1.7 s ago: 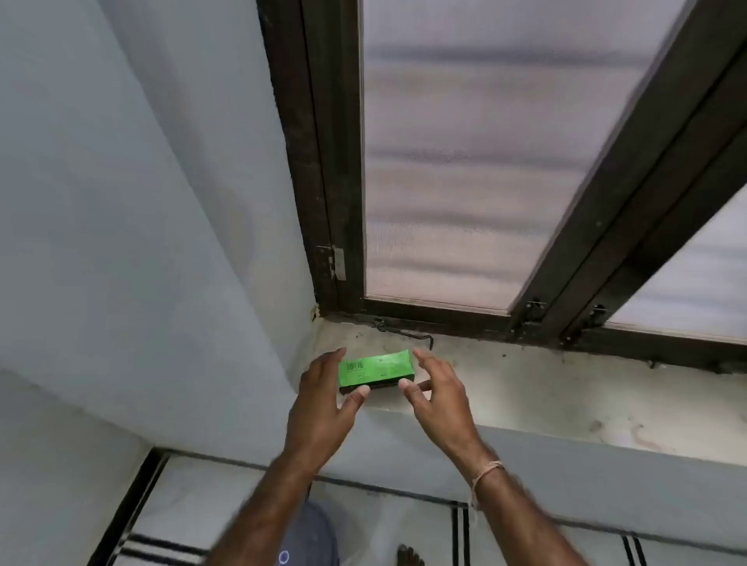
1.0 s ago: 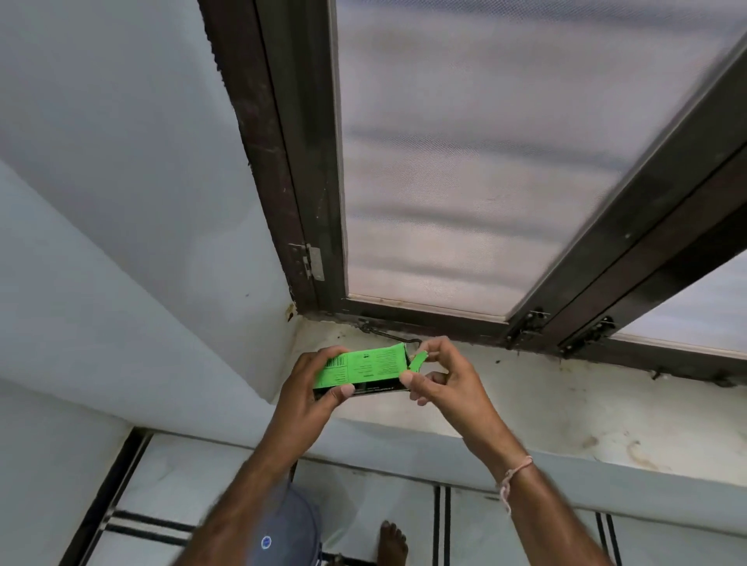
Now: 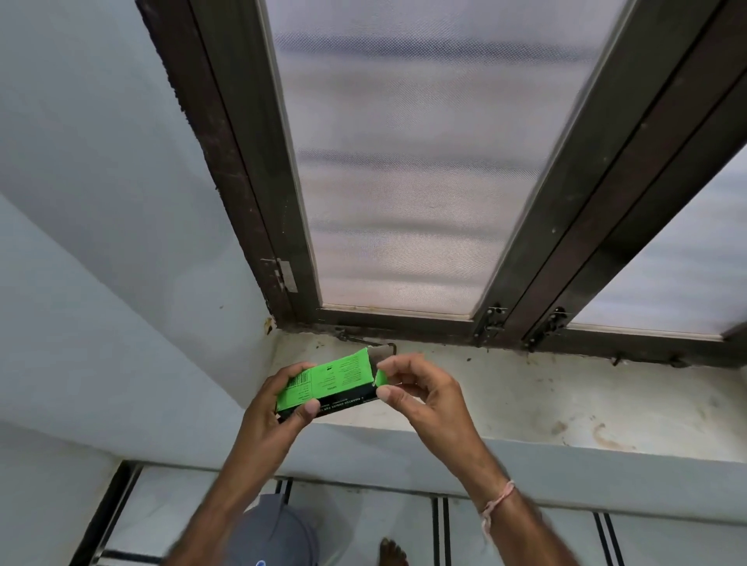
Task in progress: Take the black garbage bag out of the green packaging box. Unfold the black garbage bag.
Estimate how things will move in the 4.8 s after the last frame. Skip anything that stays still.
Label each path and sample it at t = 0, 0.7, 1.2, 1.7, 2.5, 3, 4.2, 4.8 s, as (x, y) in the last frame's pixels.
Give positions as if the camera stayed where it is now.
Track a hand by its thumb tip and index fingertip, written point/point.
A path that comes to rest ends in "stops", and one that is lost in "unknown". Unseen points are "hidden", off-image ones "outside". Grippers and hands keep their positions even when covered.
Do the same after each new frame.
green packaging box: (328, 385) (325, 394) (320, 401) (323, 395) (320, 379) (349, 367) (313, 387) (313, 387)
roll of black garbage bags: hidden hidden (368, 400) (371, 393) (394, 378) (415, 365) (351, 413) (334, 447)
left hand: (316, 402)/(311, 368) (311, 409)/(310, 374) (307, 421)/(314, 386) (312, 415)/(318, 379) (308, 397)/(307, 363) (333, 377)/(336, 348) (344, 381)/(362, 372) (336, 394)/(363, 397)
right hand: (379, 389)/(382, 370) (380, 384)/(374, 373) (370, 392)/(370, 390) (373, 384)/(375, 386) (404, 369)/(405, 358) (432, 372)/(433, 362) (357, 379)/(362, 389) (388, 372)/(366, 375)

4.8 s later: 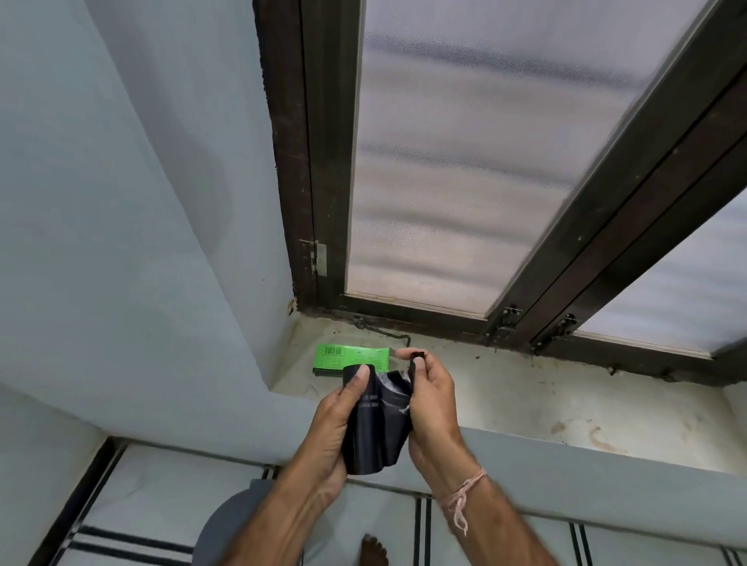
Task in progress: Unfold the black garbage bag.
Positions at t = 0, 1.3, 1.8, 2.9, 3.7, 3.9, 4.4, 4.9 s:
roll of black garbage bags: (362, 420) (337, 439) (340, 437) (337, 433) (337, 427) (335, 425) (339, 432) (340, 435)
black garbage bag: (396, 414) (383, 425) (386, 423) (382, 429) (382, 428) (382, 422) (384, 430) (388, 436)
left hand: (371, 369)/(391, 376) (345, 379)/(363, 387) (348, 383)/(367, 387) (342, 375)/(366, 384) (341, 373)/(365, 382) (340, 373)/(363, 381) (350, 376)/(366, 384) (354, 377)/(385, 399)
right hand: (415, 356)/(394, 357) (393, 365)/(374, 378) (396, 380)/(380, 385) (362, 386)/(357, 394) (367, 382)/(367, 392) (383, 378)/(379, 389) (361, 388)/(368, 410) (371, 385)/(364, 409)

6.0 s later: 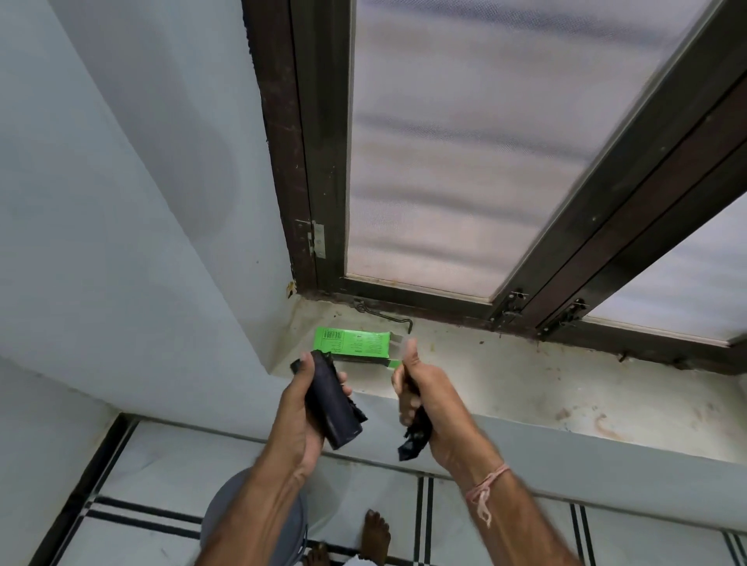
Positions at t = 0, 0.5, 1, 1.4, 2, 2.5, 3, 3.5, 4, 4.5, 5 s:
green packaging box: (353, 345) (353, 345) (353, 345) (357, 347) (355, 347) (368, 361) (361, 368) (360, 373) (353, 375) (360, 380) (365, 385)
roll of black garbage bags: (328, 399) (347, 378) (391, 372) (441, 349) (426, 351) (416, 352) hidden hidden hidden hidden hidden
black garbage bag: (416, 428) (413, 444) (437, 428) (472, 404) (474, 392) (443, 403) (439, 404) (430, 410) (449, 412) (441, 406) (438, 409)
left hand: (315, 349)/(335, 362) (334, 346)/(349, 346) (352, 340)/(359, 342) (357, 366)/(354, 328) (357, 369)/(359, 330) (377, 382)/(365, 344) (373, 389)/(356, 354) (369, 395)/(356, 357) (363, 398)/(349, 358) (366, 406)/(360, 363) (370, 407)/(364, 365)
right hand: (405, 342)/(392, 385) (369, 381)/(367, 362) (412, 371)/(407, 361) (456, 351)/(453, 342) (445, 345)/(438, 336) (424, 351)/(424, 347) (408, 367)/(406, 351) (402, 371)/(399, 357) (424, 363)/(416, 347) (403, 370)/(409, 371) (402, 369)/(407, 379)

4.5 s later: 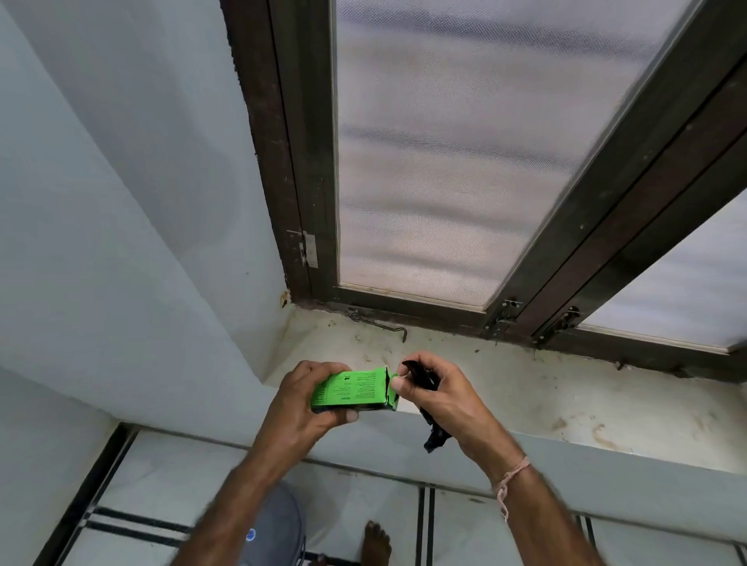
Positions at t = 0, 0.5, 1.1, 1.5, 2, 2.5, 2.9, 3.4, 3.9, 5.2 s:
green packaging box: (351, 390) (357, 395) (354, 395) (357, 396) (350, 388) (345, 366) stops
black garbage bag: (432, 417) (428, 420) (426, 415) (418, 419) (408, 422) (403, 405) (406, 412) (300, 476) outside outside
left hand: (357, 416)/(351, 373) (361, 417)/(355, 374) (359, 418)/(356, 376) (364, 421)/(359, 377) (359, 409)/(348, 372) (344, 383)/(340, 348) (352, 384)/(330, 353) (294, 437)/(307, 450) outside outside
right hand: (393, 380)/(399, 380) (393, 379)/(398, 389) (391, 378)/(397, 387) (393, 378)/(393, 380) (384, 391)/(388, 389) (379, 371)/(377, 354) (390, 366)/(387, 373) (298, 405)/(280, 426) outside outside

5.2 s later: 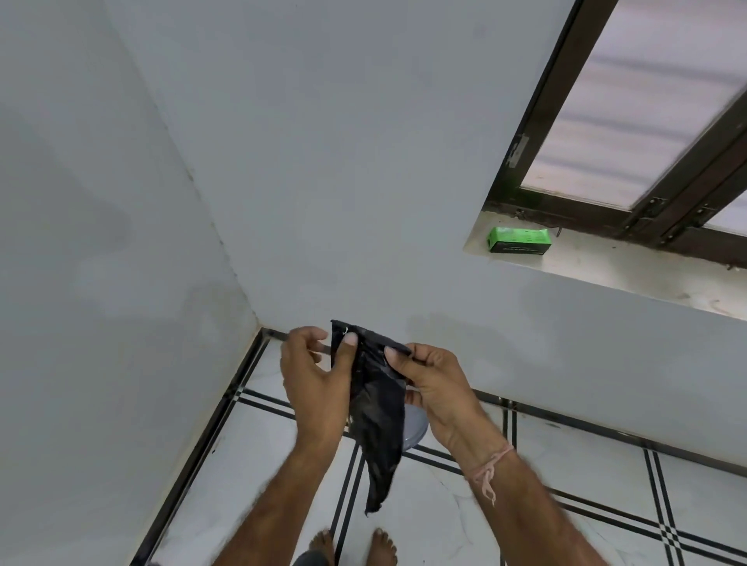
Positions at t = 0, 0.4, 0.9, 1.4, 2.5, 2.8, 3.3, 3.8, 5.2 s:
black garbage bag: (376, 408) (381, 414) (347, 400) (337, 405) (357, 380) (366, 382) (375, 404) (361, 390) (361, 371)
left hand: (351, 334)/(335, 335) (369, 357)/(371, 343) (345, 352)/(343, 350) (329, 348)/(330, 351) (323, 340)/(331, 353) (307, 349)/(320, 356) (376, 369)/(388, 380) (364, 347)/(375, 366) (312, 346)/(342, 356)
right hand: (386, 355)/(380, 359) (368, 338)/(368, 352) (351, 354)/(344, 365) (349, 350)/(336, 355) (394, 347)/(381, 356) (430, 337)/(412, 348) (391, 311)/(386, 335) (362, 356)/(369, 368) (415, 354)/(397, 357)

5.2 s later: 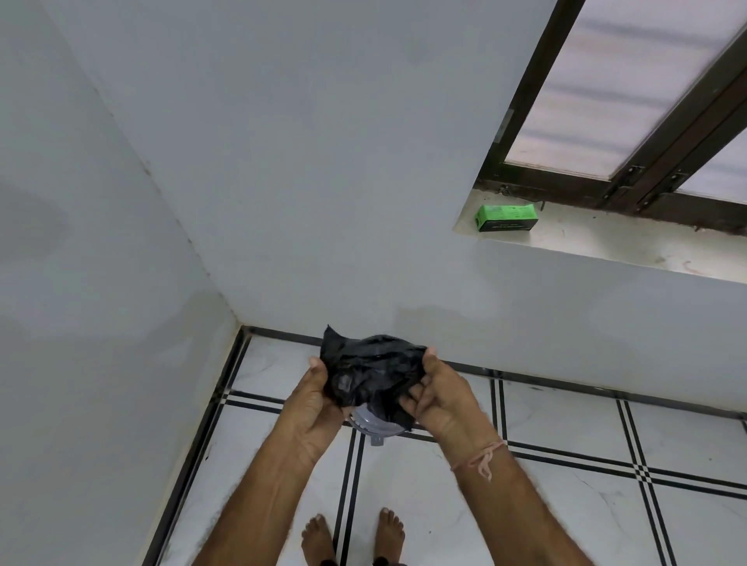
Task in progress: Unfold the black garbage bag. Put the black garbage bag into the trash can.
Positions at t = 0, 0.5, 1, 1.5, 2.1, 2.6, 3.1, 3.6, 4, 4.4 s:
black garbage bag: (372, 371) (377, 380) (367, 368) (371, 362) (358, 364) (350, 377) (348, 363) (361, 367) (380, 368) (374, 383)
left hand: (318, 351)/(349, 357) (272, 364)/(300, 367) (261, 355)/(278, 352) (332, 334)/(341, 337) (303, 331)/(293, 318) (284, 343)/(273, 323) (292, 339)/(279, 319) (313, 345)/(302, 325) (346, 356)/(330, 335) (354, 379)/(336, 357)
right hand: (426, 348)/(407, 352) (483, 337)/(453, 342) (465, 342)/(448, 331) (393, 319)/(383, 344) (404, 317)/(406, 320) (427, 324)/(415, 335) (423, 332)/(415, 337) (439, 341)/(428, 345) (445, 337)/(434, 347) (450, 363)/(423, 363)

